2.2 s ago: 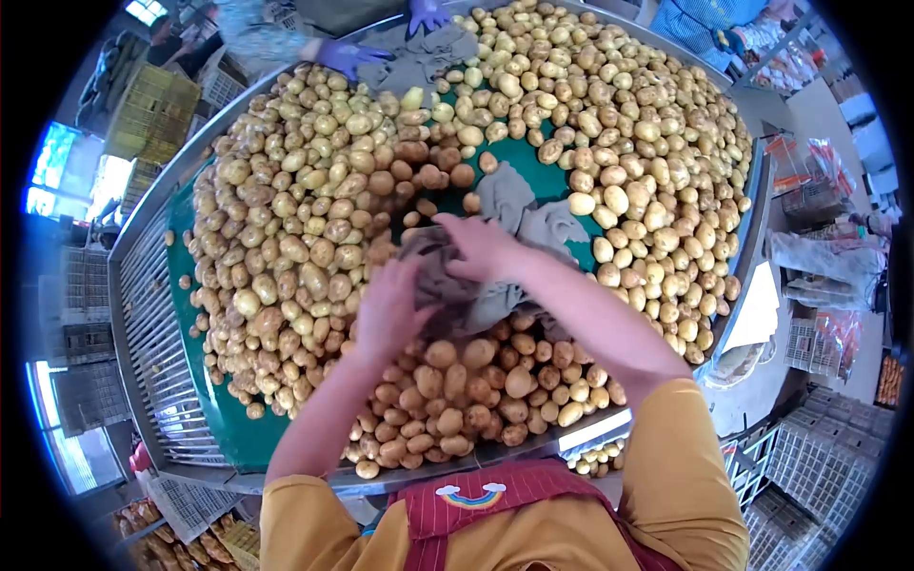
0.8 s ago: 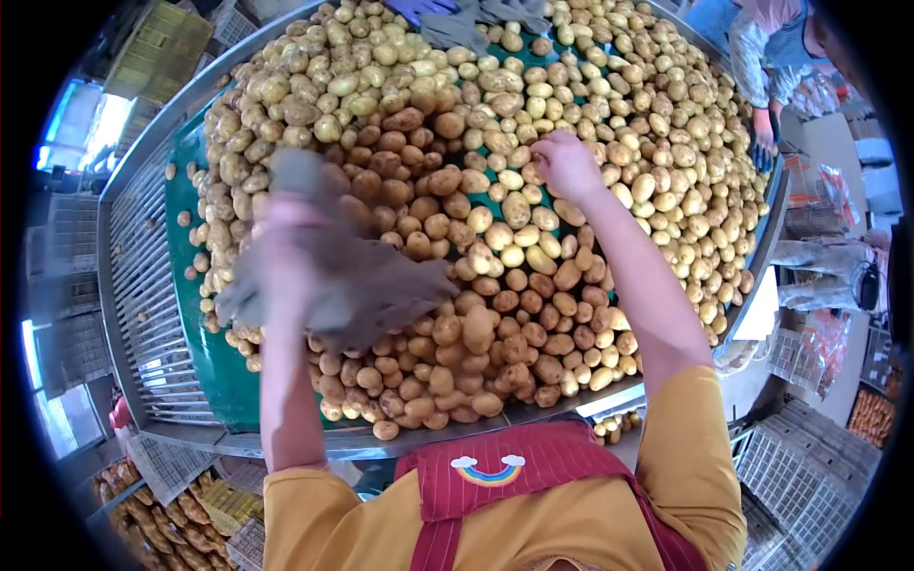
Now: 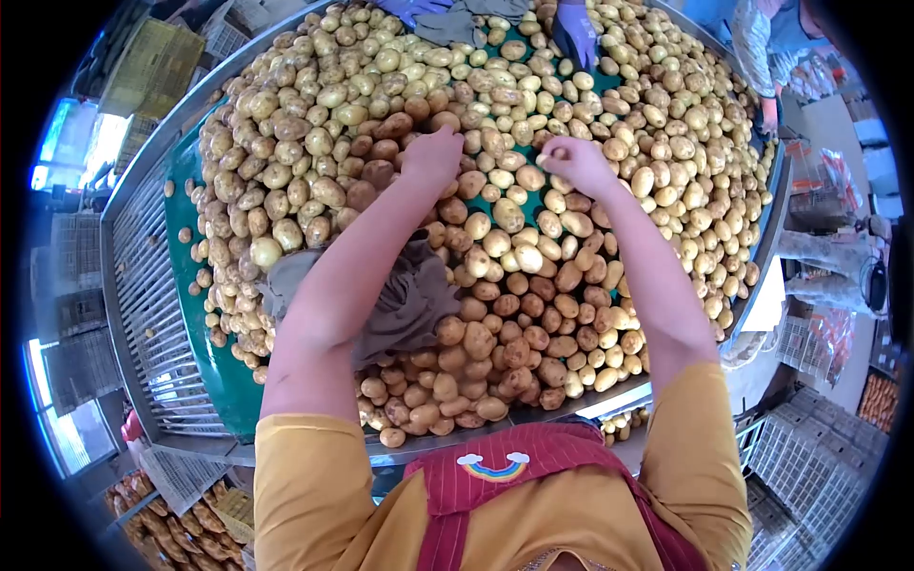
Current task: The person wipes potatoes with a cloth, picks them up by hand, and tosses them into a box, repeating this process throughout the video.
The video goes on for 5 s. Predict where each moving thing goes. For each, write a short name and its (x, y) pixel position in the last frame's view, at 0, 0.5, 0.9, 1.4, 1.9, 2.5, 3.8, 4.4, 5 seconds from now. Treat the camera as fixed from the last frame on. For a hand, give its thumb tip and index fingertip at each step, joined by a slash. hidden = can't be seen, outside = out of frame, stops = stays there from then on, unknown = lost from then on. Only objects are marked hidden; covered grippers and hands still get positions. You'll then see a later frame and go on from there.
handful of small potatoes: hidden hidden hidden hidden (575, 278) hidden (661, 335) (712, 480) hidden
left hand: (449, 167)/(453, 145) (462, 171)/(463, 150) (497, 186)/(504, 181) (488, 156)/(493, 152) (456, 235)/(461, 228) (543, 254)/(545, 249) (675, 279)/(680, 259) (659, 218)/(650, 189) (661, 226)/(654, 202)
right hand: (549, 163)/(544, 160) (521, 200)/(513, 189) (532, 192)/(521, 171) (501, 245)/(496, 227) (573, 254)/(568, 243) (619, 247)/(620, 244) (688, 338)/(682, 308) (719, 493)/(727, 474) (692, 447)/(691, 444)

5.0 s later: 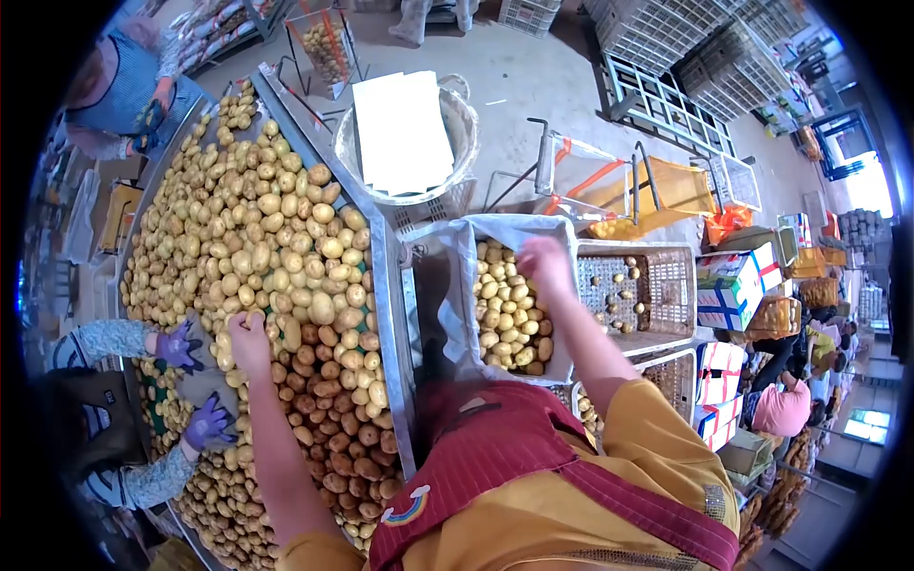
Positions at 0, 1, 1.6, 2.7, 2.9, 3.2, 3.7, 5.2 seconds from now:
gray cloth: hidden (301, 535) (290, 522) (273, 437) (240, 423) (242, 499) (295, 549) (297, 549)
left hand: (259, 315)/(245, 315) (342, 537)/(306, 531) (301, 510)/(290, 511) (304, 430)/(283, 413) (223, 407)/(226, 395) (224, 544)/(219, 525) (278, 544)/(267, 550) (296, 463)/(286, 462)
right hand: (529, 244)/(525, 245) (525, 282)/(531, 258) (293, 406)/(280, 413) (352, 415)/(305, 406) (327, 419)/(299, 416) (318, 413)/(316, 409) (305, 431)/(294, 432) (314, 427)/(310, 436)

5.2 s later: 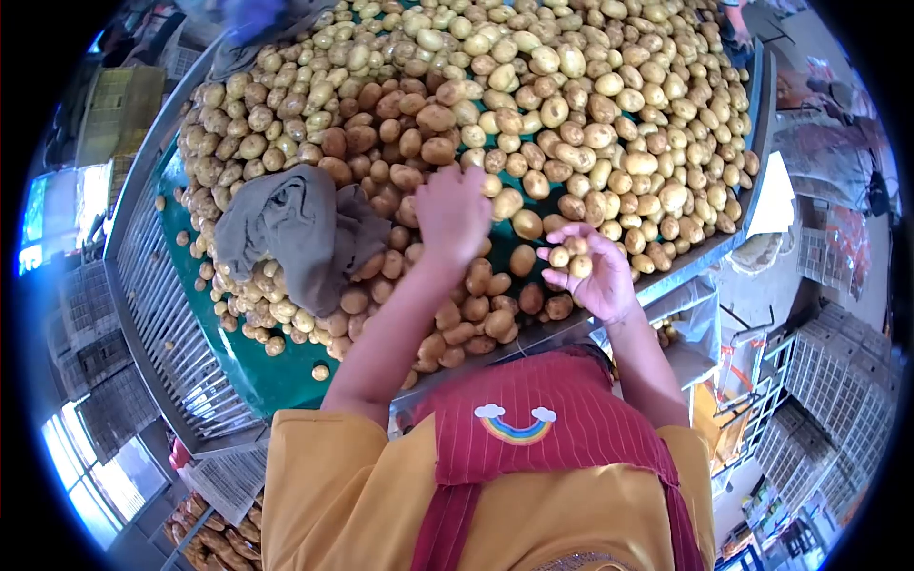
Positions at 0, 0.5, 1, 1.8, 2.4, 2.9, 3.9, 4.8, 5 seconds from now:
handful of small potatoes: (571, 258) (564, 267) (547, 292) (743, 396) hidden hidden hidden hidden hidden
handful of small potatoes: hidden hidden hidden hidden hidden hidden hidden (577, 294) (544, 292)
left hand: (478, 198)/(477, 185) (434, 184)/(432, 177) (479, 209)/(470, 199) (572, 314)/(592, 289) (599, 217)/(635, 206) (588, 194)/(617, 168) (494, 285)/(508, 262) (465, 266)/(467, 261) (526, 300)/(519, 252)
right hand: (594, 235)/(567, 227) (583, 239)/(566, 244) (563, 265)/(529, 238) (753, 400)/(756, 379) (706, 274)/(725, 262) (596, 295)/(621, 278) (601, 270)/(603, 253) (574, 258)/(555, 260) (558, 285)/(519, 244)

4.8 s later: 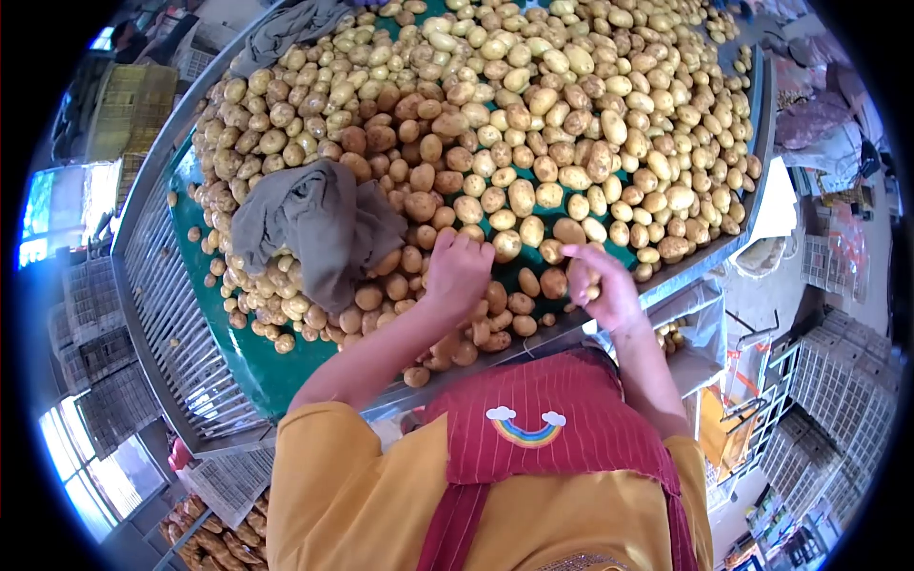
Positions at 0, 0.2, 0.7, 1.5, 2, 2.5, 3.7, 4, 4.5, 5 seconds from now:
gray cloth: (314, 228) (314, 228) (314, 228) (314, 228) (314, 228) hidden (536, 235) (553, 110) (524, 194) (546, 108)
handful of small potatoes: (590, 290) (559, 285) (567, 272) (763, 396) hidden hidden hidden hidden hidden hidden
large yellow potatoes: hidden hidden hidden (454, 124) (688, 381) (750, 471) hidden hidden hidden hidden
left hand: (480, 264)/(482, 259) (543, 291)/(536, 245) (449, 153)/(442, 100) (471, 129)/(453, 108) (679, 397)/(701, 379) (418, 197)/(414, 167) (460, 223)/(449, 200) (394, 68)/(411, 15) (475, 211)/(507, 185) (501, 111)/(522, 93)
right hand: (586, 255)/(568, 257) (573, 279)/(534, 241) (565, 253)/(554, 252) (772, 408)/(774, 393) (716, 361)/(704, 338) (741, 495)/(746, 470) (634, 249)/(609, 195) (693, 162)/(681, 89) (533, 265)/(518, 197) (545, 148)/(552, 126)

